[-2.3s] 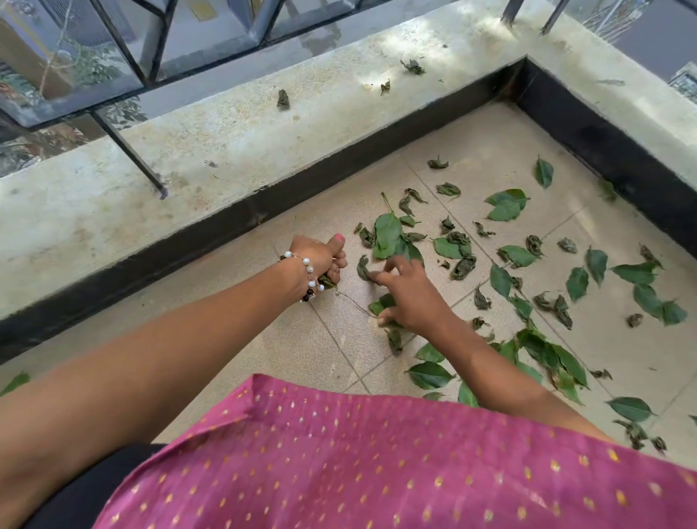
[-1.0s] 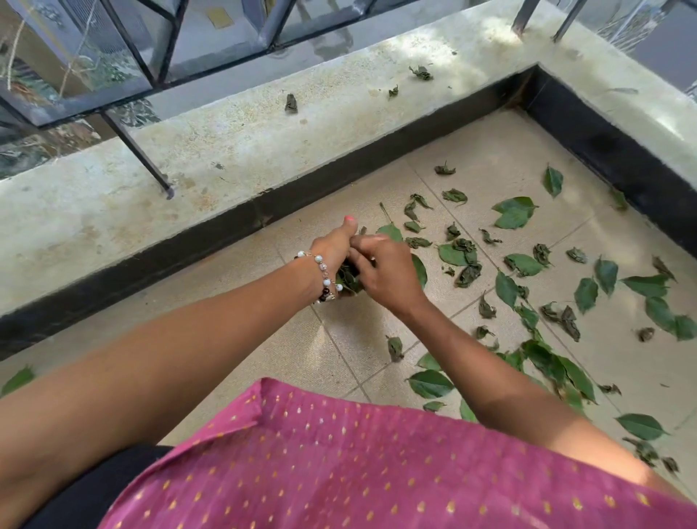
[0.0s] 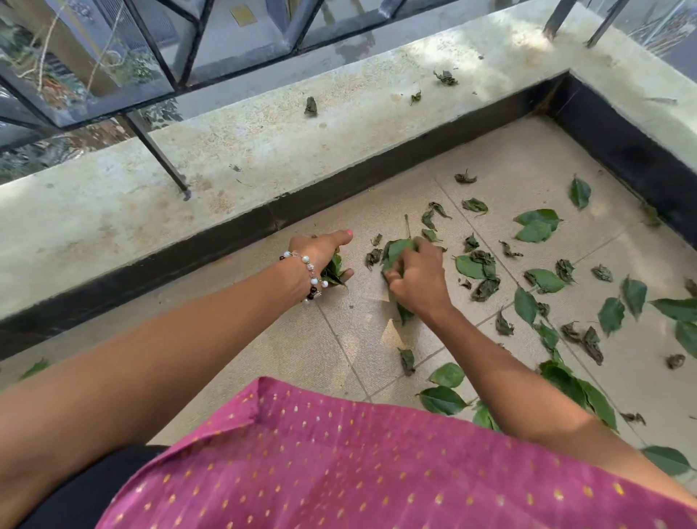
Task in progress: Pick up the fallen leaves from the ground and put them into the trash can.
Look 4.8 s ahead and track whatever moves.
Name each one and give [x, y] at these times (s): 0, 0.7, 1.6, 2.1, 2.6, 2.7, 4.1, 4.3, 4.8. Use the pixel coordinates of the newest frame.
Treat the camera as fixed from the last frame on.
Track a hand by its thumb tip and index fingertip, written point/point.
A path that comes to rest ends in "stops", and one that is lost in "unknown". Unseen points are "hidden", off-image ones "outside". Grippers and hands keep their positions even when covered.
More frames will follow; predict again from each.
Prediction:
bunch of green and dried leaves: [332, 269] [351, 255] [337, 294] [388, 295] [385, 326] [386, 328] [444, 318] [417, 295] [399, 227]
left hand: [356, 234]/[334, 245] [340, 199]/[363, 236] [345, 229]/[352, 257] [403, 231]/[405, 267] [419, 271]/[409, 297] [426, 278]/[414, 306] [497, 268]/[470, 298] [439, 243]/[429, 267] [411, 192]/[411, 208]
right hand: [393, 267]/[396, 265] [363, 250]/[354, 235] [409, 287]/[398, 276] [403, 280]/[394, 258] [413, 348]/[407, 345] [429, 327]/[425, 327] [451, 300]/[452, 305] [426, 278]/[420, 286] [483, 201]/[478, 165]

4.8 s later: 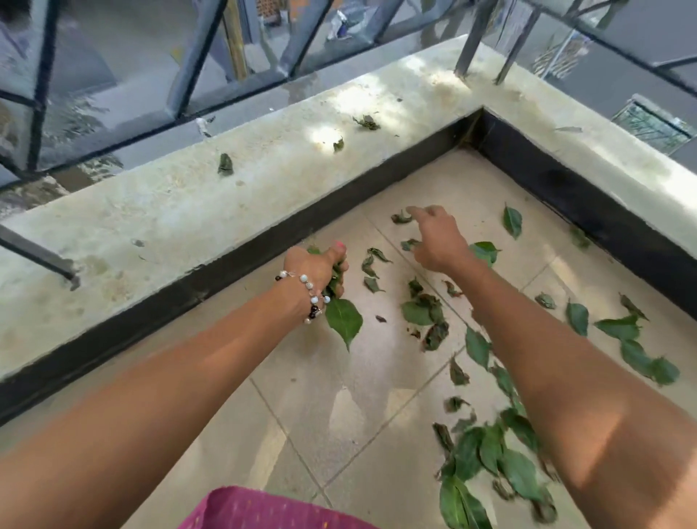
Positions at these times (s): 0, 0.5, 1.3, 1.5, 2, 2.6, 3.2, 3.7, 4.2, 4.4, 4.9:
bunch of green and dried leaves: [335, 284] [329, 294] [345, 337] [359, 338] [352, 341] [370, 348] [335, 344] [339, 371] [418, 386] [399, 390] [400, 401]
left hand: [343, 245]/[345, 262] [338, 259]/[335, 269] [325, 278]/[341, 303] [360, 276]/[353, 304] [374, 302]/[362, 313] [384, 283]/[387, 325] [355, 319]/[341, 321] [362, 360]/[360, 349] [445, 363]/[425, 360] [426, 374]/[417, 370] [427, 384]/[422, 387]
right hand: [421, 243]/[411, 206] [397, 245]/[388, 236] [351, 314]/[336, 301] [370, 312]/[362, 290] [426, 330]/[401, 298] [376, 316]/[385, 306] [392, 358]/[384, 331] [405, 381]/[397, 375] [460, 375]/[472, 330] [457, 414]/[460, 366] [478, 425]/[467, 400]

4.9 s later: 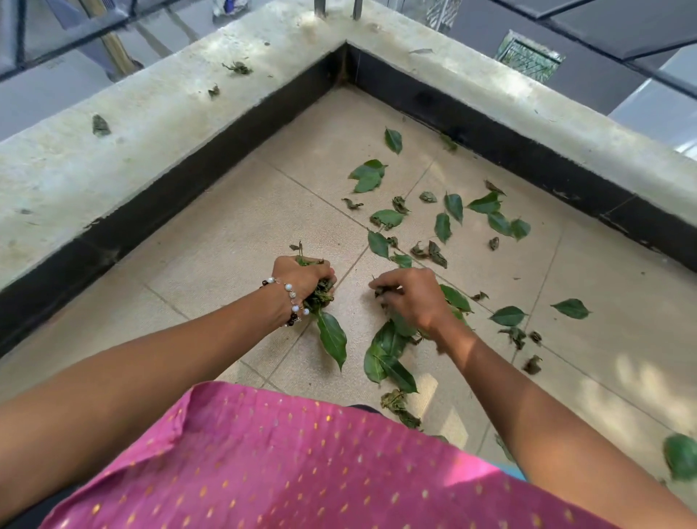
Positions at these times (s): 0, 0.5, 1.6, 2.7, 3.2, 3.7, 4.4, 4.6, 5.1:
bunch of green and dried leaves: [318, 294] [327, 301] [346, 171] hidden outside outside stops
left hand: [336, 274]/[331, 277] [347, 286]/[339, 279] [348, 96]/[327, 114] unknown
right hand: [382, 295]/[372, 280] [396, 349]/[356, 332] [365, 100]/[374, 80] unknown

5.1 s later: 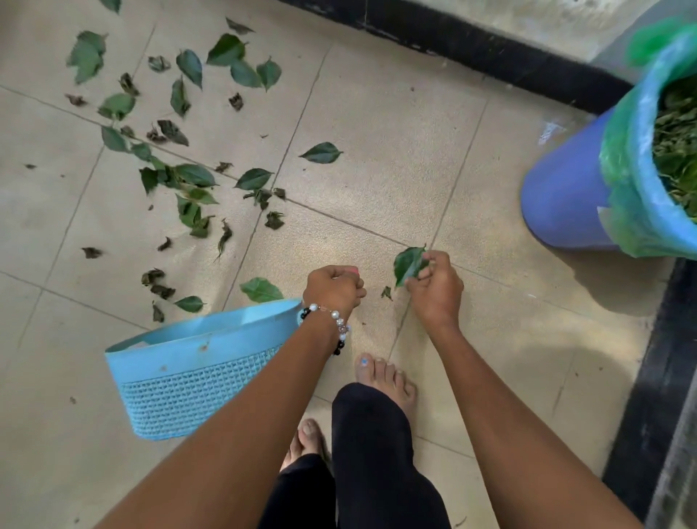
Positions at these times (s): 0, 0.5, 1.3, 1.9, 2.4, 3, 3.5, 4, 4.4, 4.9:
bunch of green and dried leaves: hidden hidden [247, 240] [81, 281] [91, 303] [116, 309] [93, 305] [65, 342] [84, 351] [91, 307]
broad green leaf: [408, 264] [388, 259] hidden hidden hidden hidden hidden hidden hidden hidden
left hand: [350, 278]/[358, 275] [359, 264]/[357, 270] [259, 209]/[278, 241] [102, 255]/[128, 271] [60, 279]/[78, 293] [69, 287]/[101, 285] [50, 281]/[100, 283] [32, 331]/[51, 322] [45, 345]/[70, 333] [65, 295]/[81, 286]
right hand: [410, 280]/[420, 257] [388, 263]/[394, 254] [379, 292]/[375, 295] [209, 227]/[197, 223] [258, 295]/[256, 266] [251, 282]/[256, 274] [88, 300]/[83, 299] [173, 298]/[131, 288] [191, 306]/[170, 309] [64, 277]/[54, 273]

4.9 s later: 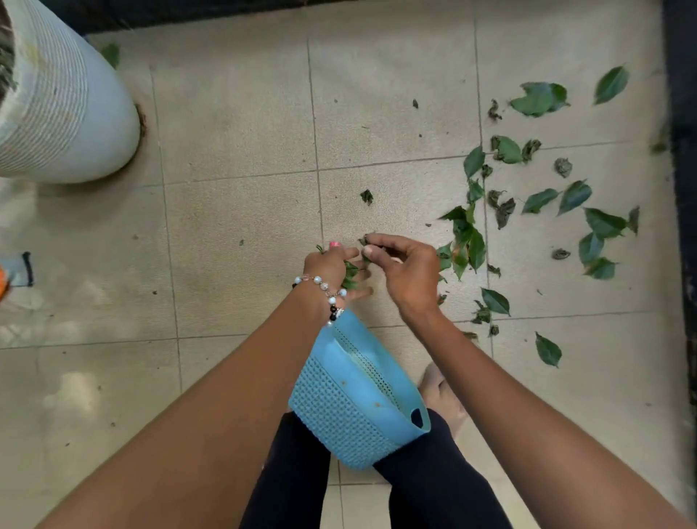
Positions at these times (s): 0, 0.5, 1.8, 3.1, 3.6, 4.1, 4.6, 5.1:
bunch of green and dried leaves: [348, 273] [312, 251] [499, 310] [564, 255] [493, 244] [493, 266] [476, 249] [455, 239]
left hand: [347, 245]/[361, 257] [310, 235]/[320, 238] [489, 283]/[502, 291] [591, 237]/[575, 255] [519, 206]/[508, 231] [518, 247]/[513, 264] [492, 229]/[490, 241] [462, 220]/[469, 228]
right hand: [367, 249]/[366, 238] [369, 221]/[353, 195] [530, 318]/[512, 291] [585, 253]/[584, 257] [455, 336]/[472, 298] [527, 272]/[530, 264] [518, 258]/[515, 258] [463, 306]/[466, 299]

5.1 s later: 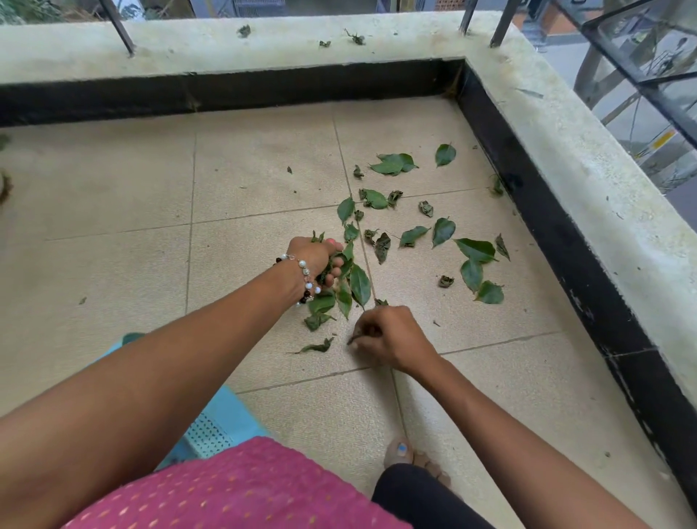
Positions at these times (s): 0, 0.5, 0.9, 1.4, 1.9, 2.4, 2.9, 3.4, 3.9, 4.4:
bunch of green and dried leaves: [330, 267] [295, 264] [319, 272] [285, 250] [297, 267] [332, 262] [321, 265] [310, 261] [349, 301] [405, 293]
left hand: [333, 247]/[341, 252] [296, 233]/[305, 252] [325, 226]/[332, 263] [277, 221]/[284, 242] [297, 231]/[293, 252] [330, 233]/[342, 259] [324, 243]/[318, 252] [316, 243]/[310, 241] [356, 276]/[360, 282] [413, 267]/[406, 282]
right hand: [352, 344]/[355, 336] [326, 344]/[316, 341] [330, 261]/[328, 255] [325, 256]/[330, 225] [330, 289]/[325, 290] [337, 257]/[326, 249] [362, 257]/[363, 256] [344, 329]/[335, 326] [352, 284]/[352, 275] [411, 282]/[421, 275]

